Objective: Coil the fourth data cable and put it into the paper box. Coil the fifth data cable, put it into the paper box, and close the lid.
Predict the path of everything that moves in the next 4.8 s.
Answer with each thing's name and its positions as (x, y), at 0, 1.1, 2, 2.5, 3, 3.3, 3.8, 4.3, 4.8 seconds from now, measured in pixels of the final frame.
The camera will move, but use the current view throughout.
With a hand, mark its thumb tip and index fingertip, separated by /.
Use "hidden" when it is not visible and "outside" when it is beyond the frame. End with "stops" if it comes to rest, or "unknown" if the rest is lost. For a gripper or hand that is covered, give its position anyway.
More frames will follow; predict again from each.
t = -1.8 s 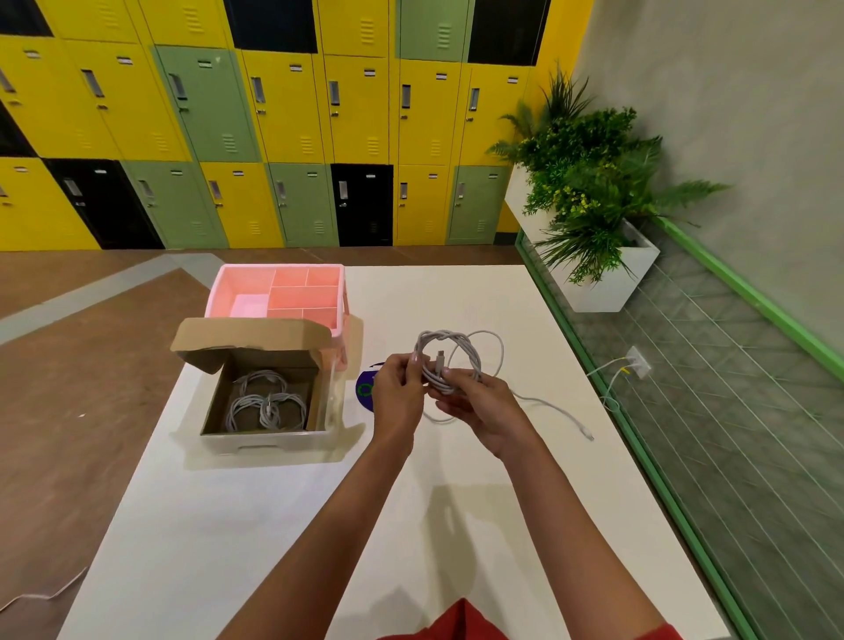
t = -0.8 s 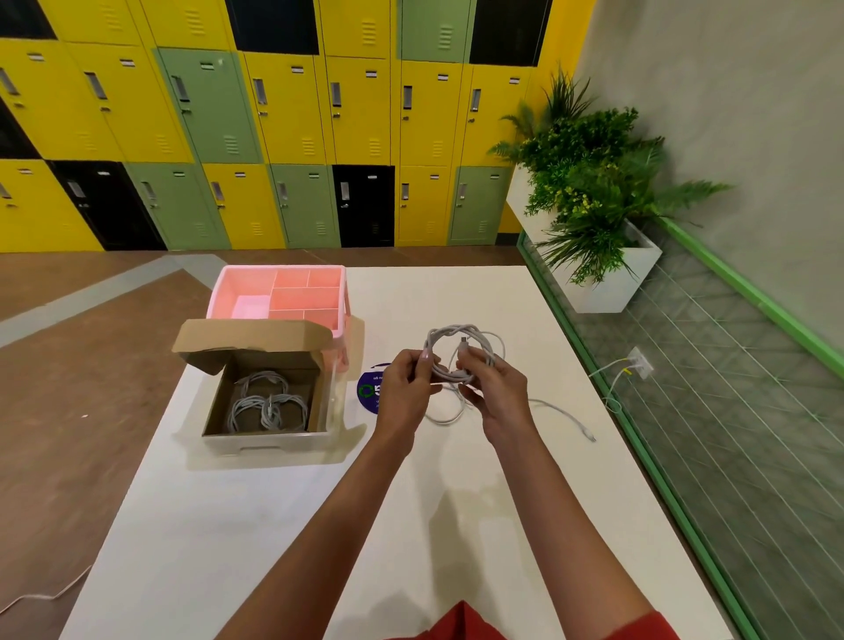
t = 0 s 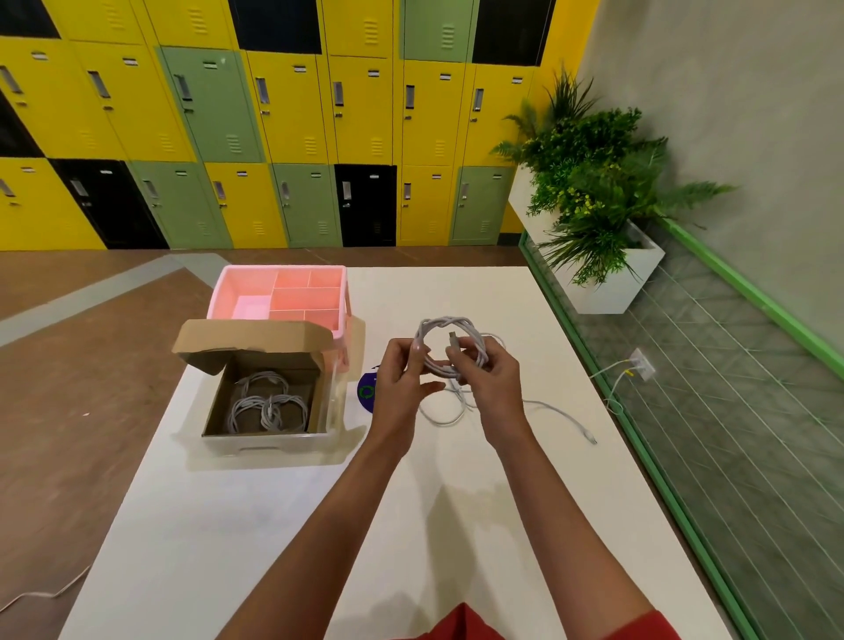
coiled grey data cable: (450, 346) (458, 361) (438, 368) (367, 398) (294, 398) (288, 401) (292, 398) stops
left hand: (421, 343)/(428, 353) (430, 345)/(434, 359) (414, 364)/(418, 364) (345, 388)/(350, 387) (279, 400)/(268, 391) (268, 387)/(260, 382) (267, 376)/(264, 378) (325, 401)/(322, 398) (439, 416)/(439, 408)
right hand: (450, 348)/(453, 348) (438, 361)/(437, 357) (426, 361)/(426, 364) (386, 385)/(382, 384) (318, 393)/(316, 387) (308, 393)/(301, 388) (295, 401)/(290, 401) (388, 407)/(377, 408) (490, 407)/(479, 403)

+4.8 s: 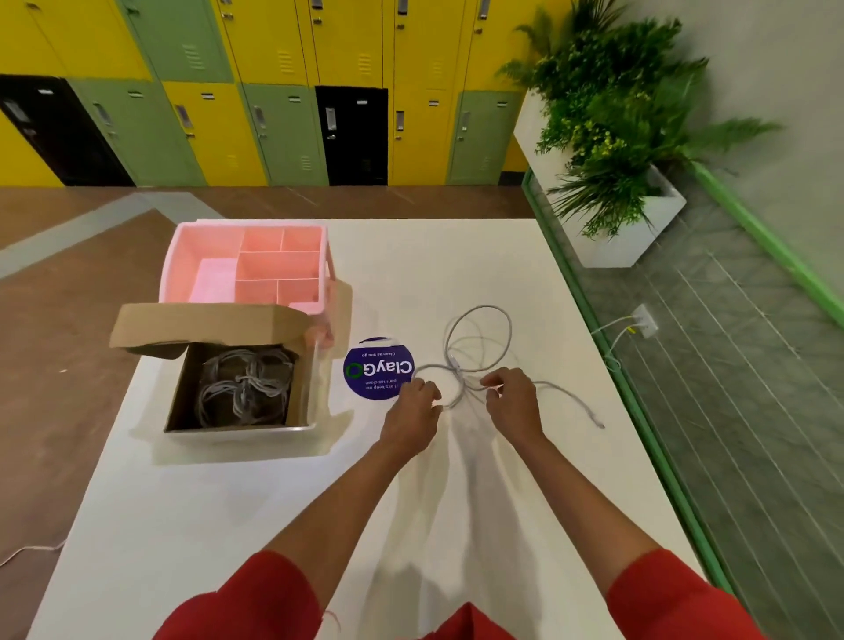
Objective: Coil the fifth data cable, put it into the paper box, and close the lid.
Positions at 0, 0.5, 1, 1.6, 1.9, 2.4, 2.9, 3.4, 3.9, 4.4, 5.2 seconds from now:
grey data cable: (472, 367) (474, 364) (472, 345) (473, 378) (486, 397) (498, 441) (458, 481) (491, 448) (484, 414) (473, 404) (417, 361)
left hand: (437, 402)/(436, 392) (428, 398)/(434, 394) (441, 334)/(427, 334) (434, 305)/(418, 276) (410, 308)/(396, 288) (417, 327)/(464, 336) (364, 290)/(405, 291) (436, 340)/(475, 363) (444, 353)/(486, 373) (438, 340)/(472, 356) (388, 276)/(412, 246)
right hand: (494, 393)/(482, 388) (485, 377)/(473, 371) (506, 319)/(492, 310) (469, 312)/(461, 326) (472, 328)/(462, 343) (487, 302)/(474, 320) (411, 416)/(417, 434) (422, 345)/(447, 355) (444, 314)/(464, 319) (451, 296)/(454, 305) (429, 377)/(430, 403)

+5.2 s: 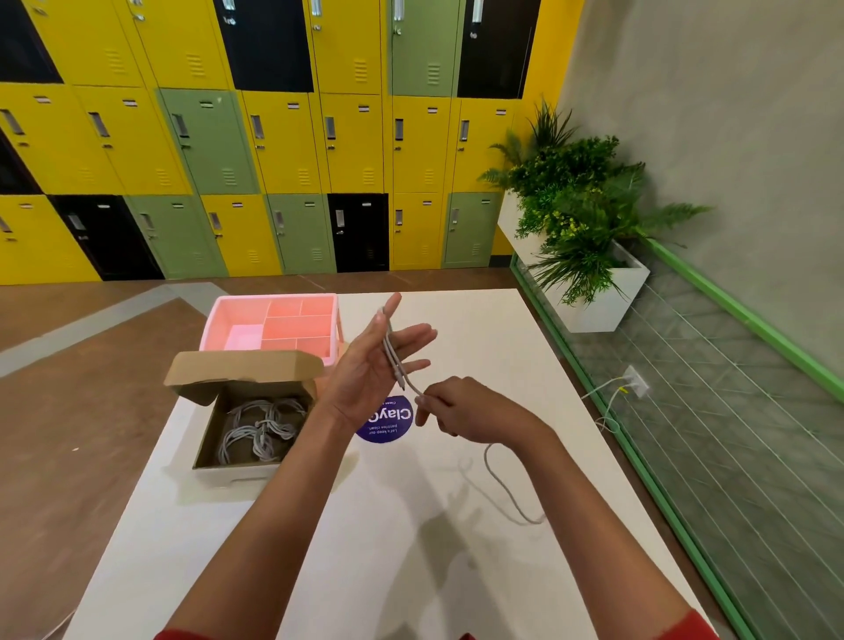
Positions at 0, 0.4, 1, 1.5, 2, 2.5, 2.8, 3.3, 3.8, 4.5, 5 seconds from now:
grey data cable: (406, 377) (410, 375) (440, 379) (426, 375) (425, 369) (412, 359) (398, 361) (386, 377) (403, 407) (411, 390) (411, 382)
left hand: (384, 316)/(402, 296) (414, 333)/(421, 317) (435, 352)/(476, 365) (416, 336)/(425, 355) (413, 334)/(411, 361) (390, 318)/(436, 309) (381, 317)/(415, 308) (404, 349)/(411, 333) (431, 375)/(451, 385) (409, 354)/(397, 376) (396, 347)/(395, 373)
right hand: (417, 395)/(420, 420) (422, 363)/(438, 379) (433, 331)/(457, 332) (442, 331)/(427, 373) (437, 324)/(438, 357) (428, 367)/(416, 394) (401, 424)/(403, 451) (389, 411)/(410, 441) (423, 342)/(438, 358) (427, 346)/(415, 394) (433, 349)/(435, 389)

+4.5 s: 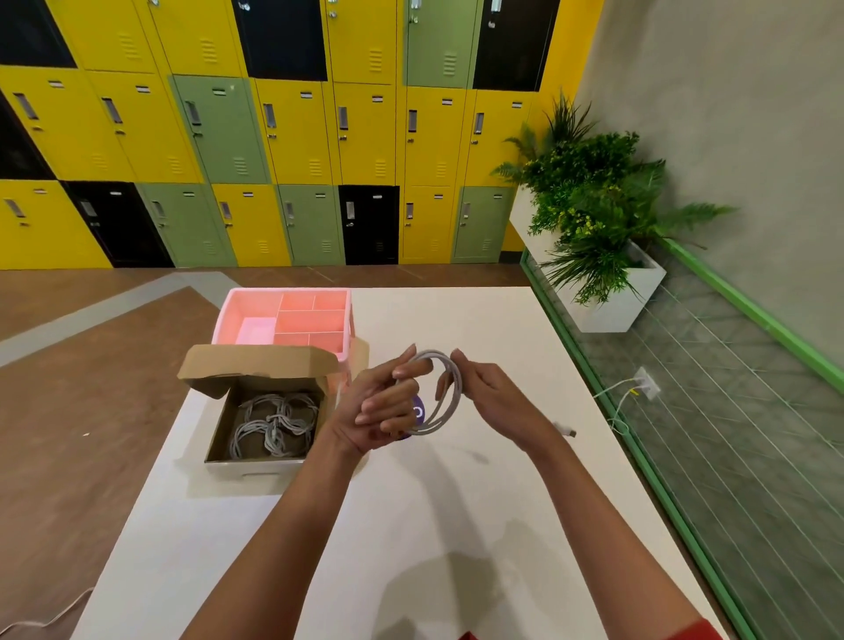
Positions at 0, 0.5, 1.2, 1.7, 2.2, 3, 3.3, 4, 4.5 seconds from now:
grey data cable: (431, 392) (430, 384) (434, 367) (429, 375) (448, 389) (444, 384) (441, 378) (433, 375) (428, 376)
left hand: (430, 355)/(418, 379) (415, 347)/(414, 375) (410, 338)/(416, 362) (410, 336)/(411, 362) (435, 351)/(430, 380) (428, 353)/(429, 378) (426, 347)/(428, 374) (416, 345)/(421, 371) (410, 347)/(419, 370)
right hand: (449, 348)/(434, 396) (453, 351)/(455, 392) (473, 343)/(452, 369) (480, 376)/(467, 387) (494, 343)/(489, 347) (448, 353)/(445, 364) (436, 376)/(433, 365) (443, 402)/(453, 386) (440, 368)/(448, 363)

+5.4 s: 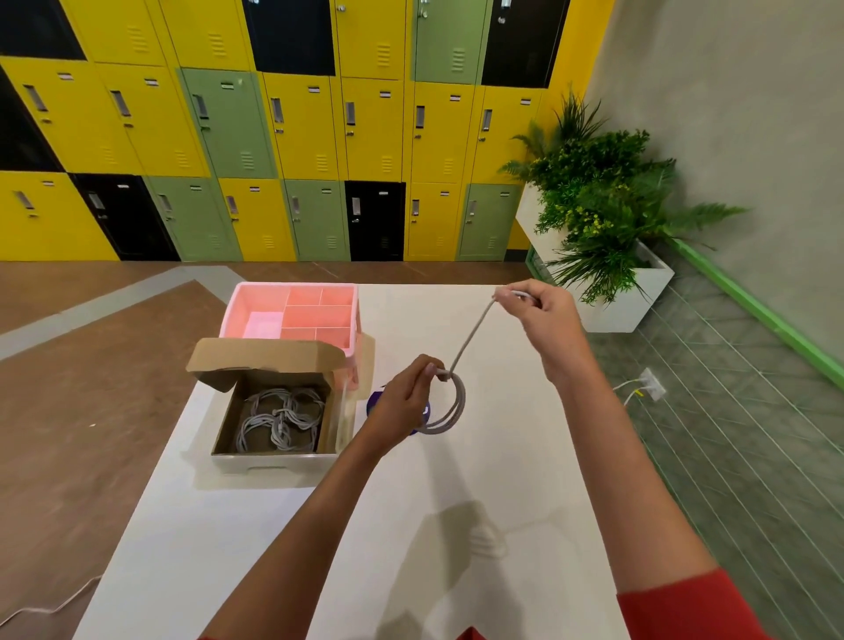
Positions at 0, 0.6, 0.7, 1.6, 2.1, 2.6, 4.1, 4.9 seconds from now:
grey data cable: (440, 399) (457, 405) (456, 402) (443, 392) (439, 392) (399, 376) (412, 370) (416, 366)
left hand: (433, 364)/(446, 377) (471, 379)/(465, 391) (470, 374)/(464, 389) (448, 361)/(448, 378) (442, 360)/(442, 372) (396, 343)/(400, 356) (433, 354)/(410, 355) (415, 327)/(420, 344)
right hand: (496, 287)/(493, 292) (512, 345)/(497, 352) (509, 356)/(495, 359) (459, 378)/(448, 390) (431, 395)/(439, 406) (437, 405)/(425, 401) (468, 356)/(462, 351) (438, 367)/(437, 366)

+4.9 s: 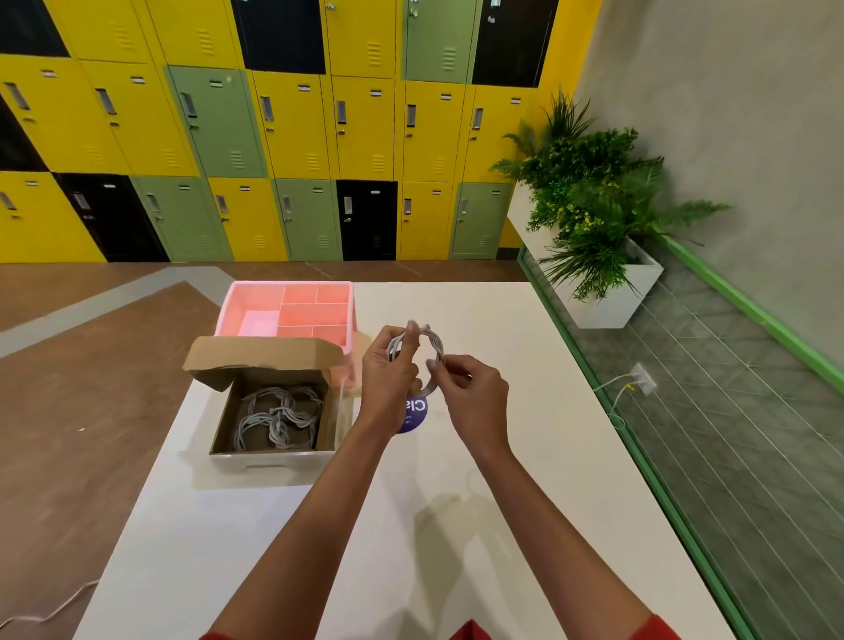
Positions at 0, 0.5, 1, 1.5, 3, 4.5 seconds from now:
grey data cable: (415, 362) (429, 365) (426, 362) (425, 359) (422, 359) (440, 347)
left hand: (413, 323)/(419, 340) (407, 340)/(421, 360) (409, 340)/(421, 361) (404, 337)/(421, 343) (400, 337)/(413, 354) (415, 338)/(432, 359)
right hand: (437, 361)/(436, 361) (449, 358)/(447, 350) (443, 355)/(439, 346) (424, 370)/(429, 354) (455, 376)/(471, 384) (443, 356)/(459, 362)

